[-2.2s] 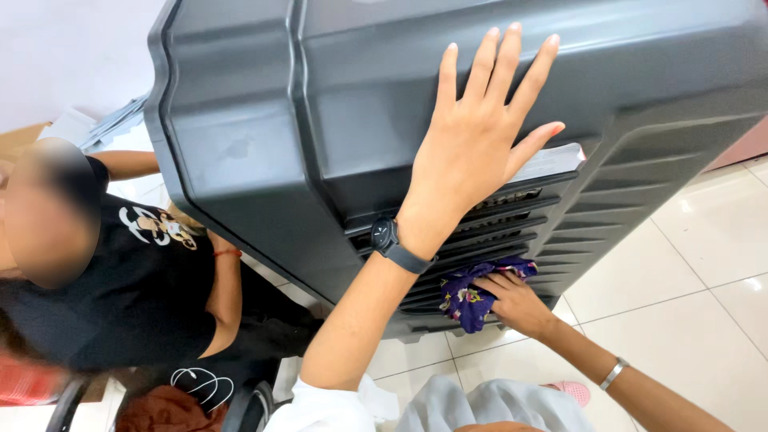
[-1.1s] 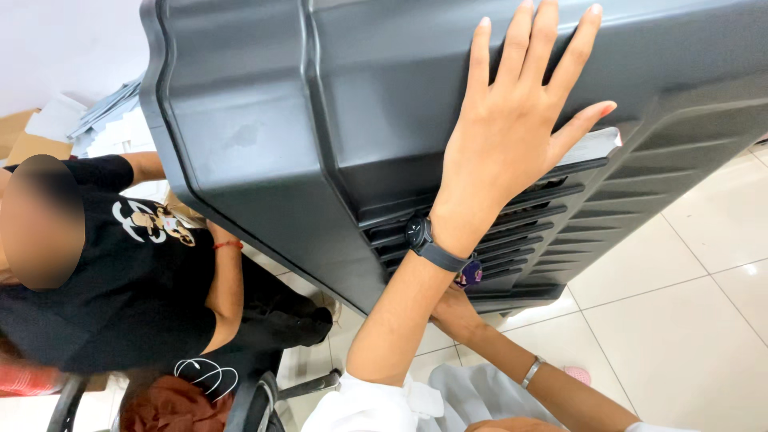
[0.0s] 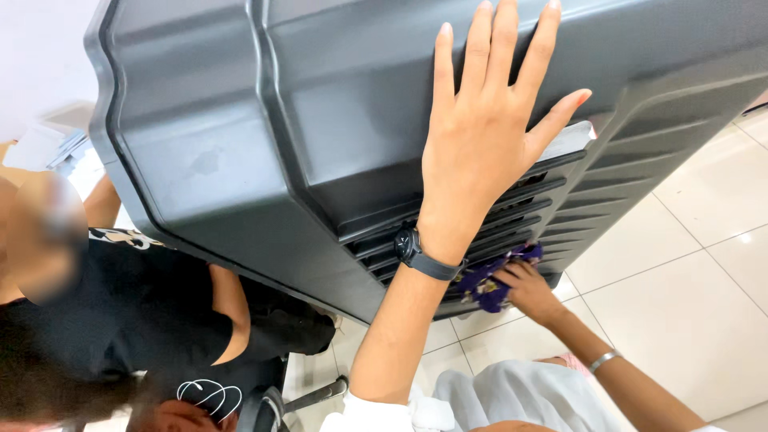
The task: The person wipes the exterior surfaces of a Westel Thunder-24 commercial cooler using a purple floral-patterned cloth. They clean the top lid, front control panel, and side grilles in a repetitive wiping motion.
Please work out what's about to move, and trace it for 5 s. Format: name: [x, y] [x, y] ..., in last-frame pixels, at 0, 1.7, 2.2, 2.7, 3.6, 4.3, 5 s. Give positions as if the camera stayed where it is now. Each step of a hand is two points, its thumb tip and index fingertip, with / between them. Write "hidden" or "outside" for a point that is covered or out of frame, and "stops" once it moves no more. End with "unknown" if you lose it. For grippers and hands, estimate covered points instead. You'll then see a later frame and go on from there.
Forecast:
purple floral cloth: [494, 278] hidden outside outside outside outside outside
left hand: [586, 84]/outside [578, 83]/[530, 15] [577, 79]/[534, 10] [581, 78]/[536, 13] [568, 81]/[530, 23] [527, 86]/[516, 24] [532, 19]/[516, 21]

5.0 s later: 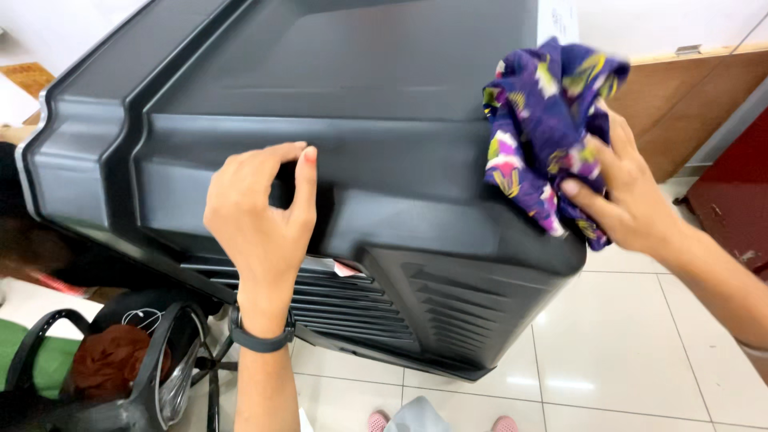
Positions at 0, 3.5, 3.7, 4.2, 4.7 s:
purple floral cloth: [550, 134] hidden hidden [210, 125] outside
left hand: [309, 152]/[301, 149] [274, 122]/[192, 92] [272, 119]/[190, 91] [281, 161]/[213, 136] [375, 187]/[309, 179]

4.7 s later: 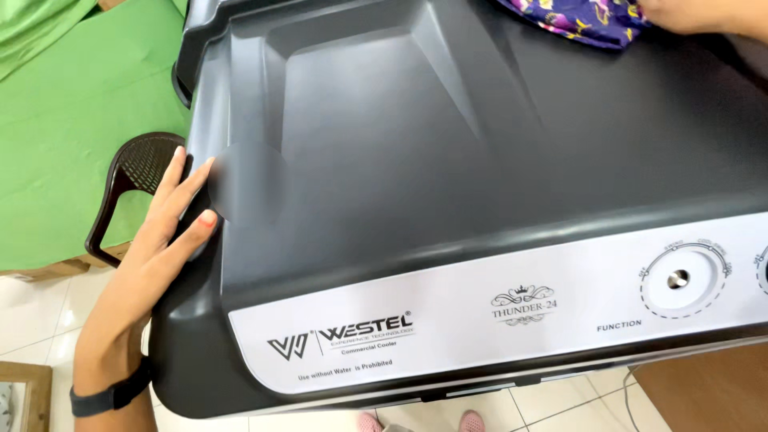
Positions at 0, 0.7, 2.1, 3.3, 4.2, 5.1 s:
purple floral cloth: [576, 19] [465, 71] [493, 20] outside [733, 201] [262, 190]
left hand: [213, 217]/[214, 165] [206, 209]/[213, 157] [217, 209]/[225, 161] [192, 227]/[238, 194] [205, 227]/[231, 182] [207, 205]/[216, 159]
right hand: [572, 88]/[537, 27] [407, 106]/[435, 40] outside/[411, 12] outside [679, 197]/[736, 133] [181, 249]/[209, 210]

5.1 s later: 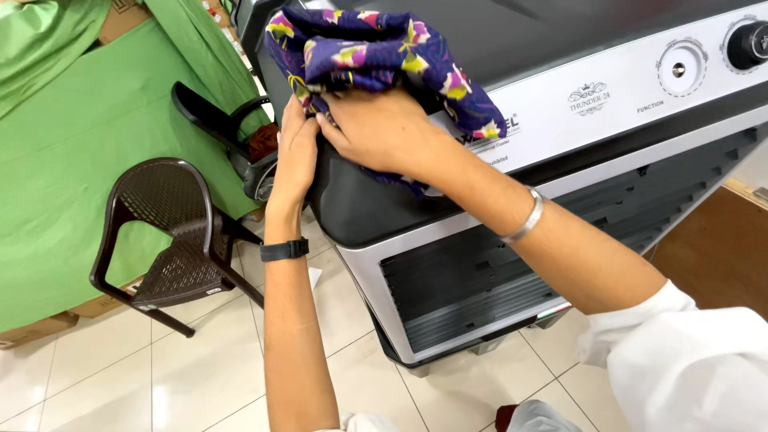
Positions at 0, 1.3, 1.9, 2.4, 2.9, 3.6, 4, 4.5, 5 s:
purple floral cloth: [378, 72] [291, 120] [399, 75] [410, 108] [346, 109] [432, 222] [329, 177] [369, 298] [335, 212]
left hand: [311, 119]/[313, 87] [239, 57]/[262, 36] [315, 79]/[339, 39] [466, 96]/[459, 31] [336, 92]/[319, 57] [452, 233]/[451, 227] [331, 181]/[318, 160] [369, 282]/[364, 265] [362, 234]/[330, 215]
right hand: [325, 120]/[333, 101] [357, 224]/[391, 54] [447, 36]/[439, 24] unknown

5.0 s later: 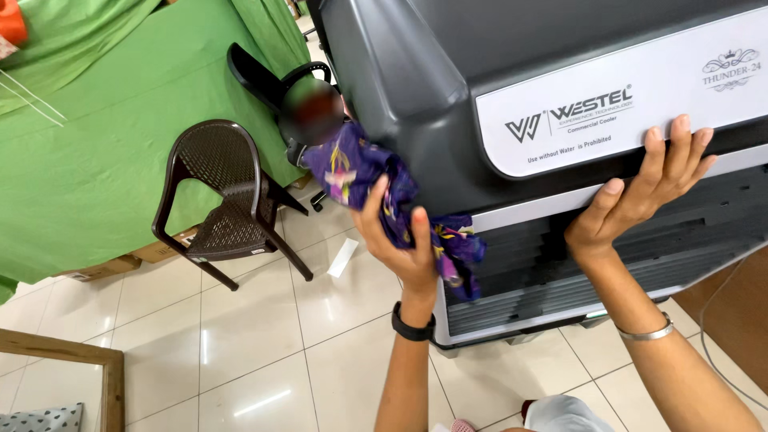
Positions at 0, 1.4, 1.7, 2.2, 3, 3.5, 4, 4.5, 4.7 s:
purple floral cloth: [386, 198] [432, 170] [532, 102] [610, 68] outside [681, 100] outside outside [690, 168]
left hand: [414, 223]/[380, 201] [454, 199]/[445, 160] [566, 123]/[578, 52] [627, 52]/[616, 10] outside [681, 125]/[716, 76] outside outside [704, 177]/[711, 169]
right hand: [613, 180]/[650, 128] [596, 198]/[627, 149] [581, 214]/[610, 171] outside outside outside outside outside outside

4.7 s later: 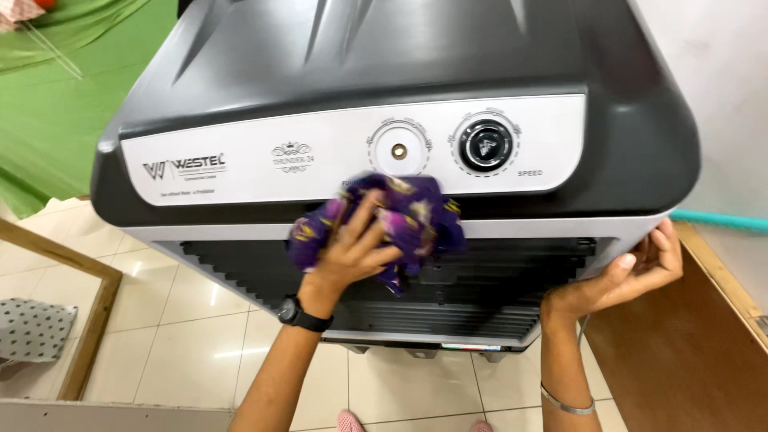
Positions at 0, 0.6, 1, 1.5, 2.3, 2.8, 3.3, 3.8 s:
purple floral cloth: [382, 228] [366, 156] [161, 154] [130, 126] [177, 205] [513, 226] [646, 246] [346, 243]
left hand: [402, 240]/[398, 234] [415, 193]/[402, 136] [212, 182]/[174, 124] [95, 104]/[98, 82] [214, 224]/[176, 191] [521, 262]/[513, 224] [623, 279]/[640, 244] [353, 260]/[342, 250]
right hand: [627, 255]/[648, 231] [399, 280]/[437, 251] [341, 278]/[372, 255] [329, 264]/[359, 243] [336, 269]/[342, 248] [547, 280]/[557, 276] [698, 322]/[702, 316] [518, 281]/[513, 278]

